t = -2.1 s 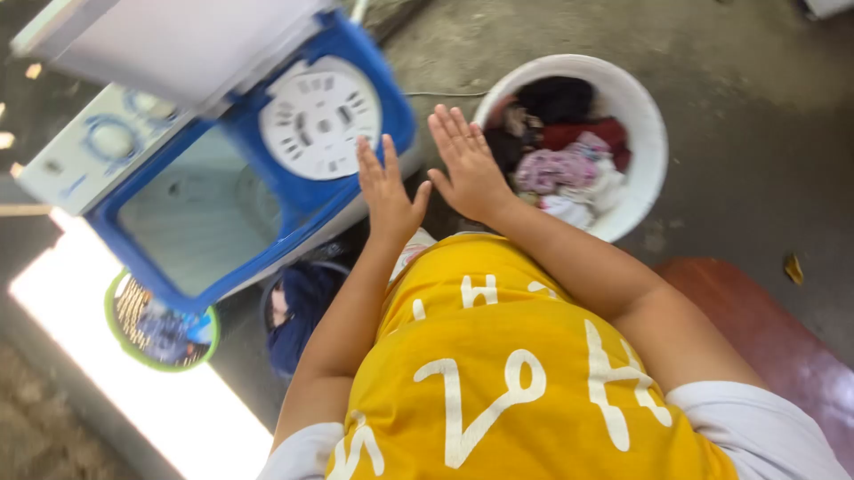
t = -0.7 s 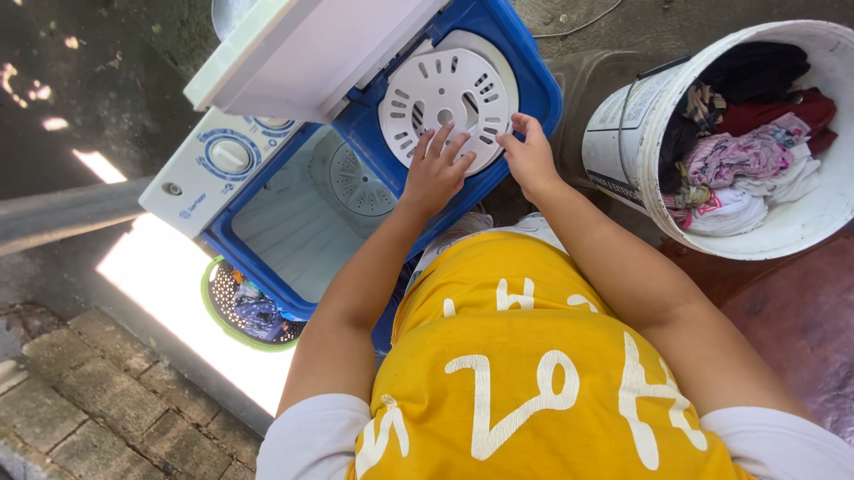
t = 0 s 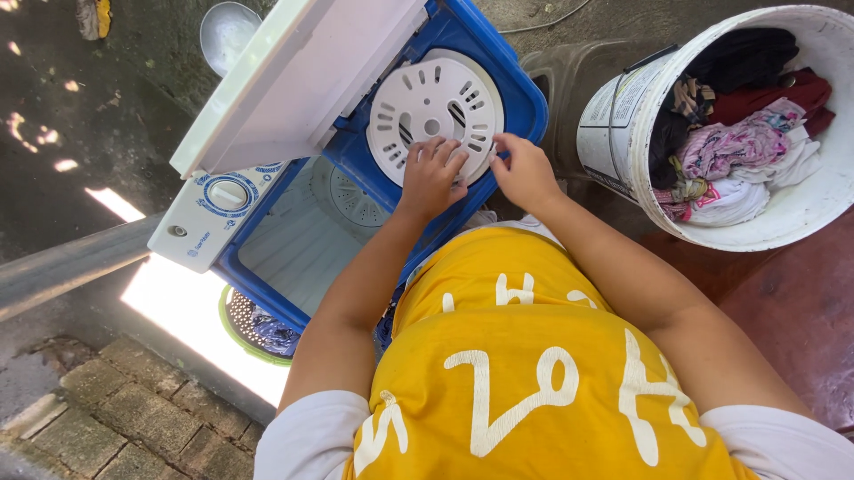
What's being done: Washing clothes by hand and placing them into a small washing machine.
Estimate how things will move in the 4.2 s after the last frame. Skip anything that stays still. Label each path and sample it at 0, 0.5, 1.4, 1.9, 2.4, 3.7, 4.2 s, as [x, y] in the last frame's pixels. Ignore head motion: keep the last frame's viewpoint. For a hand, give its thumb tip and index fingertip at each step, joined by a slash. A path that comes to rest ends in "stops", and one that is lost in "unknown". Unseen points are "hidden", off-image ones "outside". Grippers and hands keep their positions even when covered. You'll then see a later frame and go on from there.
white slotted spinner lid: [434, 120] [422, 118] [418, 92] [360, 42] [356, 42] [391, 47] [391, 47]
left hand: [462, 180]/[466, 155] [451, 179]/[465, 145] [419, 112]/[386, 63] [347, 92]/[346, 42] [392, 85]/[352, 36] [649, 80]/[657, 70] [655, 77]/[664, 67]
right hand: [491, 158]/[494, 137] [495, 142]/[479, 131] [429, 148]/[432, 122] [420, 66]/[400, 38] [508, 89]/[504, 66] [688, 78]/[662, 78] [694, 76]/[672, 73]

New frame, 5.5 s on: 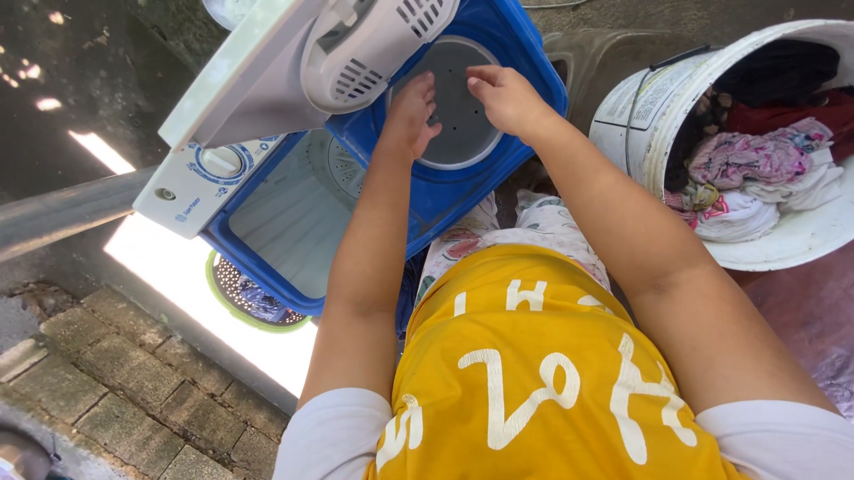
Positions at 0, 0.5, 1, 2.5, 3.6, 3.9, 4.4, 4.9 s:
small brownish-black garment: [681, 153] [681, 153] [681, 153] [644, 114] [702, 121] [712, 128] [657, 97] [454, 111]
left hand: [429, 74]/[429, 72] [455, 72]/[454, 68] [528, 58]/[526, 48] [616, 139]/[621, 102] [741, 106]/[728, 115] [778, 130]/[771, 115] [696, 106]/[673, 66] [436, 103]/[437, 77]
right hand: [469, 81]/[466, 71] [494, 82]/[483, 73] [687, 82]/[670, 74] [622, 165]/[654, 101] [748, 94]/[733, 103] [727, 101]/[714, 111] [755, 69]/[710, 76] [507, 86]/[501, 76]

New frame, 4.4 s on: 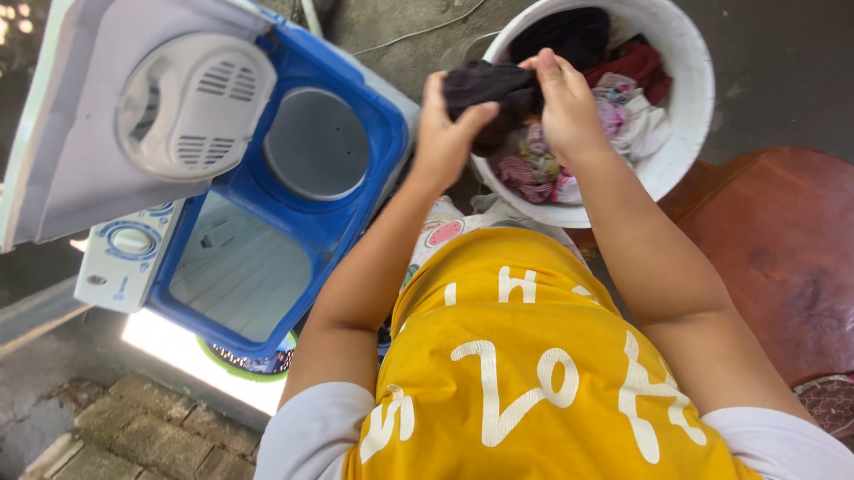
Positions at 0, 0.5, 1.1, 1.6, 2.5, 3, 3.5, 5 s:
small brownish-black garment: [491, 99] [335, 156] [370, 124] [370, 124] [370, 124] hidden hidden hidden
dark navy garment: [560, 35] [560, 35] [560, 35] [560, 35] [568, 48] [552, 61] [540, 88] [587, 102]
left hand: [491, 109]/[465, 76] [304, 157]/[306, 132] [353, 125]/[348, 106] [489, 109]/[488, 79] [545, 100]/[521, 45] [529, 121]/[525, 85] [528, 133]/[524, 108] [562, 49]/[595, 75]
right hand: [549, 54]/[523, 68] [341, 131]/[341, 121] [388, 124]/[381, 115] [578, 96]/[601, 60] [563, 67]/[561, 43] [557, 117]/[551, 93] [548, 123]/[541, 103] [620, 61]/[616, 69]

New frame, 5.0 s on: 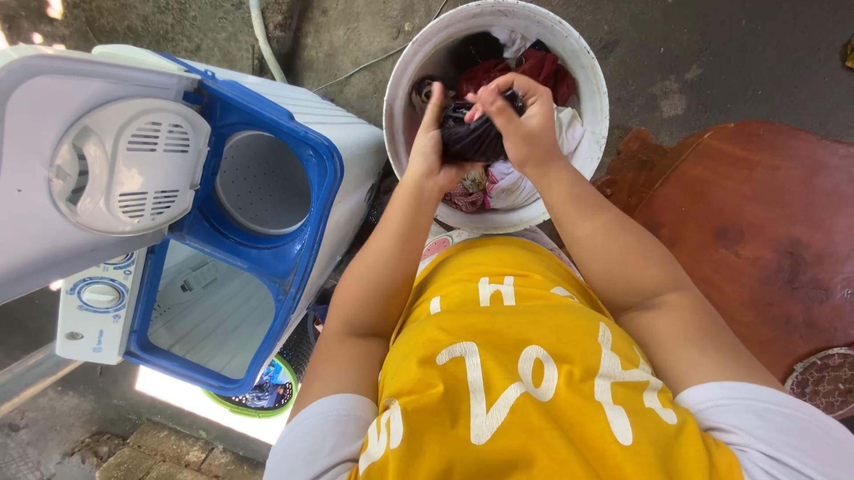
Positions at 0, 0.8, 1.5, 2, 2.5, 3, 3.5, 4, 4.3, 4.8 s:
dark navy garment: [475, 132] [503, 168] [320, 149] [307, 148] [307, 148] hidden hidden hidden hidden hidden
black and beige patterned garment: [426, 93] [426, 93] [426, 93] [426, 93] [454, 81] [475, 72] [477, 82] [480, 99] [502, 119] [512, 131]
left hand: [435, 89]/[473, 108] [524, 203]/[531, 192] [260, 148]/[277, 143] [286, 177]/[271, 171] [320, 151]/[320, 131] [466, 101]/[469, 82] [442, 77]/[476, 83] [486, 70]/[469, 87] [515, 102]/[503, 98] [518, 129]/[515, 104]
right hand: [481, 96]/[484, 102] [463, 123]/[478, 143] [313, 150]/[314, 113] [308, 171]/[303, 127] [446, 70]/[438, 69] [466, 102]/[467, 63] [473, 84]/[480, 56] [495, 74]/[494, 66] [492, 72]/[483, 82] [490, 64]/[482, 78]

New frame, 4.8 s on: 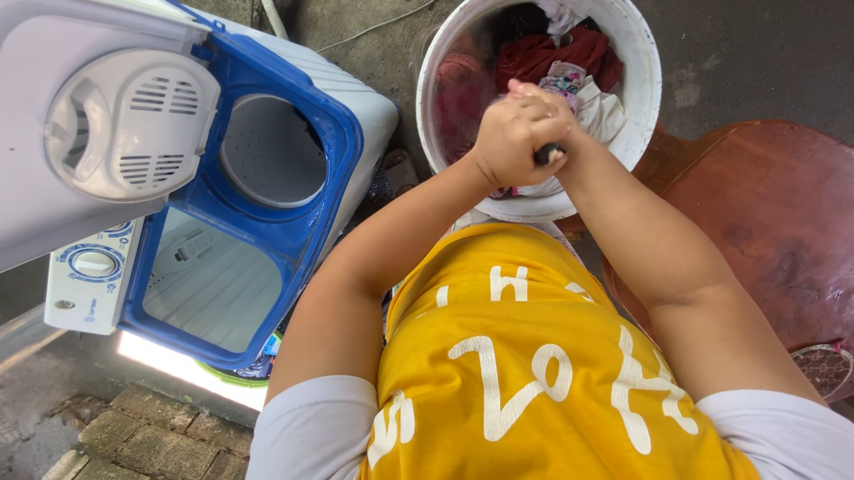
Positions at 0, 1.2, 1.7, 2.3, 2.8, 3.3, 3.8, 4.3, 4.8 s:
black and beige patterned garment: [546, 152] [339, 127] stops
black garment: [518, 23] [518, 23] [518, 23] [542, 6] [531, 31] [509, 57] [559, 63] [552, 99] [542, 100]
left hand: [558, 157]/[560, 133] [325, 167]/[321, 155] [397, 111]/[395, 93] [517, 92]/[516, 70] [509, 107]/[508, 53] [497, 125]/[499, 81] [536, 82]/[543, 59] [489, 68]/[511, 85] [494, 91]/[523, 88]
right hand: [527, 76]/[516, 89] [313, 106]/[302, 95] [589, 26]/[594, 15] [555, 23]/outside [527, 104]/[543, 35] [517, 105]/[516, 70] [539, 74]/[537, 43] [547, 103]/[553, 67] [597, 75]/[550, 66]

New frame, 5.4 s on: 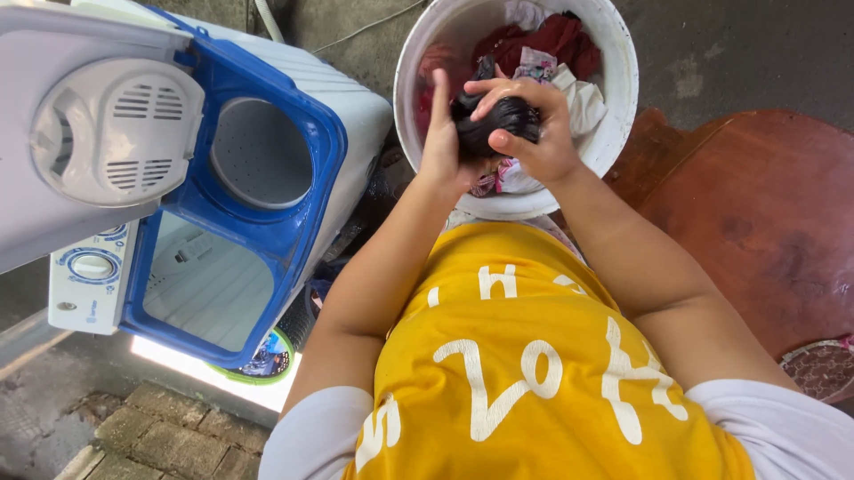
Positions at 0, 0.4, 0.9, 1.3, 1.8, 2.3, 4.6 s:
black garment: [495, 123] [506, 113] [516, 144] [455, 109] [292, 136] [313, 130] [313, 130]
left hand: [429, 80]/[487, 89] [483, 91]/[479, 107] [532, 143]/[520, 133] [423, 76]/[429, 85] [230, 149]/[242, 143] [278, 153]/[281, 144] [743, 193]/[823, 97]
right hand: [494, 141]/[489, 107] [528, 69]/[513, 63] [507, 100]/[503, 106] [479, 65]/[463, 78] [280, 121]/[285, 87] [313, 128]/[309, 112] unknown

